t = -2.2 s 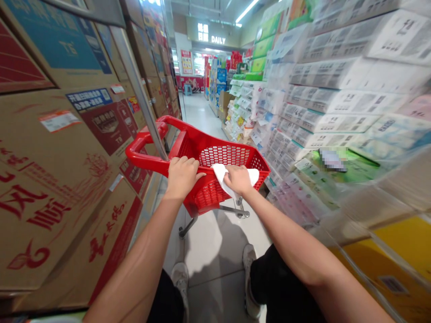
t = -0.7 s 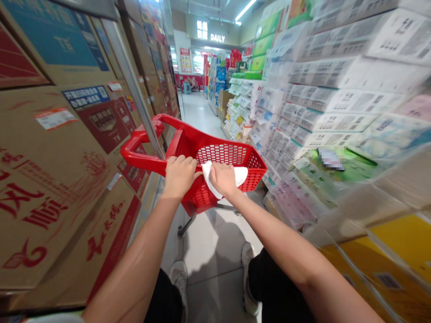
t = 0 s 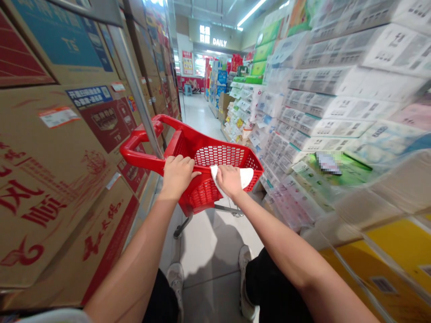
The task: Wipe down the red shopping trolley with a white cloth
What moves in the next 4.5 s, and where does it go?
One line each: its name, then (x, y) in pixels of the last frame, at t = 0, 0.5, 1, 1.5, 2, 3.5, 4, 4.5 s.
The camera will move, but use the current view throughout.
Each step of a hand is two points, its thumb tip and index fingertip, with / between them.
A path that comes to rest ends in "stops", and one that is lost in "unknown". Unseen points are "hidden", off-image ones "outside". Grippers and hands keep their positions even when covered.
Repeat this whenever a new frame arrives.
white cloth: (230, 179) (244, 179) (224, 181) (227, 178) (246, 178) (256, 175) (227, 182) (213, 184)
right hand: (220, 169)/(220, 171) (238, 166)/(241, 171) (213, 170)/(217, 172) (216, 170)/(216, 171) (241, 165)/(242, 171) (231, 167)/(232, 174) (230, 167)/(231, 169) (206, 179)/(207, 168)

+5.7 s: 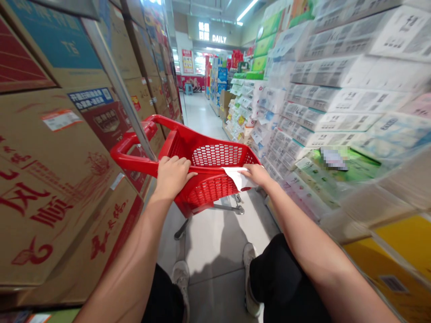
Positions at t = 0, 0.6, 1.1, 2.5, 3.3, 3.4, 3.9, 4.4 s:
red shopping trolley: (195, 164) (195, 163) (194, 165) (192, 165) (184, 163) (184, 163) (187, 163) (198, 164)
white cloth: (240, 178) (210, 182) (236, 180) (223, 184) (216, 194) (214, 195) (213, 201) (201, 211)
left hand: (196, 172)/(188, 170) (194, 173)/(189, 171) (193, 174)/(186, 173) (201, 178)/(204, 170) (184, 169)/(177, 162) (184, 170)/(169, 158) (180, 167)/(174, 155) (186, 176)/(182, 163)
right hand: (239, 171)/(242, 172) (204, 172)/(211, 171) (234, 173)/(242, 173) (223, 178)/(229, 176) (220, 197)/(224, 190) (217, 198)/(221, 191) (220, 204)/(228, 199) (205, 218)/(211, 211)

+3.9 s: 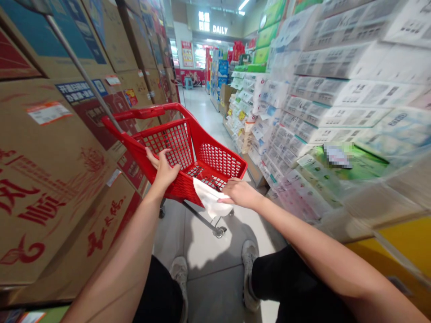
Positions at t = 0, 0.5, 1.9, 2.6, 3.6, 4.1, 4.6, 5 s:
red shopping trolley: (185, 160) (197, 161) (200, 162) (200, 163) (201, 163) (204, 160) (199, 163) (203, 161)
white cloth: (212, 199) (199, 210) (205, 208) (212, 206) (209, 209) (197, 210) (203, 208) (195, 211)
left hand: (178, 164)/(171, 151) (184, 173)/(180, 159) (181, 172)/(180, 157) (182, 172)/(181, 154) (180, 170)/(179, 153) (184, 171)/(182, 156) (175, 173)/(175, 154) (182, 171)/(180, 155)
right hand: (219, 202)/(227, 197) (203, 217)/(210, 209) (192, 210)/(200, 204) (207, 206)/(216, 200) (205, 205)/(211, 201) (183, 208)/(188, 206) (204, 207)/(208, 203) (187, 208)/(191, 206)

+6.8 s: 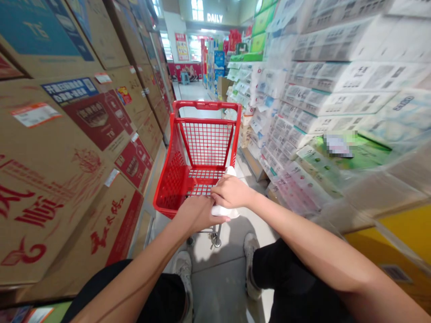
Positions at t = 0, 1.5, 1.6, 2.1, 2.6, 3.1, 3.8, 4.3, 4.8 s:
red shopping trolley: (199, 161) (224, 157) (223, 157) (216, 155) (215, 153) (216, 154) (215, 154) (213, 156) (213, 159)
white cloth: (226, 205) (203, 182) (206, 182) (220, 168) (221, 166) (206, 174) (230, 162) (212, 173) (215, 171)
left hand: (228, 218)/(213, 204) (186, 190)/(177, 192) (185, 190)/(175, 193) (186, 189)/(173, 190) (189, 187)/(177, 189) (187, 186)/(183, 186) (191, 187)/(181, 187) (190, 189)/(180, 188) (180, 187)/(173, 183)
right hand: (213, 196)/(217, 198) (183, 185)/(191, 181) (190, 182)/(199, 177) (203, 171)/(214, 168) (207, 170)/(217, 165) (188, 179)/(198, 175) (216, 164)/(227, 160) (198, 176)/(213, 169) (198, 172)/(213, 167)

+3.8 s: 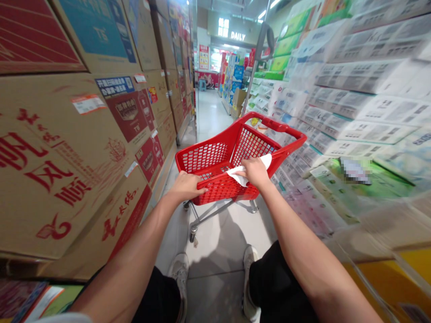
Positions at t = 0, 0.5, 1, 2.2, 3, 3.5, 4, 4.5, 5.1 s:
red shopping trolley: (234, 161) (232, 163) (231, 166) (232, 166) (236, 166) (242, 166) (237, 167) (237, 163) (232, 164)
white cloth: (247, 170) (229, 179) (233, 178) (240, 176) (239, 178) (223, 184) (242, 177) (221, 181) (234, 177)
left hand: (207, 190)/(197, 188) (206, 191)/(196, 189) (197, 188)/(189, 184) (205, 185)/(189, 183) (209, 183)/(195, 182) (210, 183)/(199, 183) (208, 182)/(194, 181) (210, 182)/(197, 183) (204, 184)/(190, 182)
right hand: (233, 171)/(243, 169) (216, 180)/(230, 175) (217, 176)/(230, 173) (226, 173)/(239, 171) (226, 173)/(241, 173) (204, 179)/(217, 179) (229, 171)/(242, 171) (202, 179)/(215, 176) (220, 172)/(233, 171)

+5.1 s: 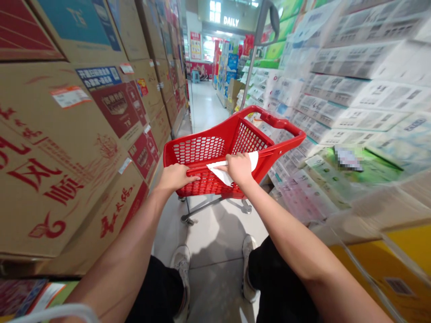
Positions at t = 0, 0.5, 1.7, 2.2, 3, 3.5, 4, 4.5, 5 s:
white cloth: (230, 169) (216, 174) (250, 162) (210, 176) (232, 168) (230, 166) (221, 172) (237, 165) (234, 167)
right hand: (216, 165)/(229, 163) (204, 170)/(218, 167) (239, 157)/(250, 155) (195, 175)/(206, 171) (220, 165)/(230, 163) (221, 163)/(233, 162) (210, 170)/(221, 168) (229, 162)/(241, 159) (225, 165)/(235, 163)

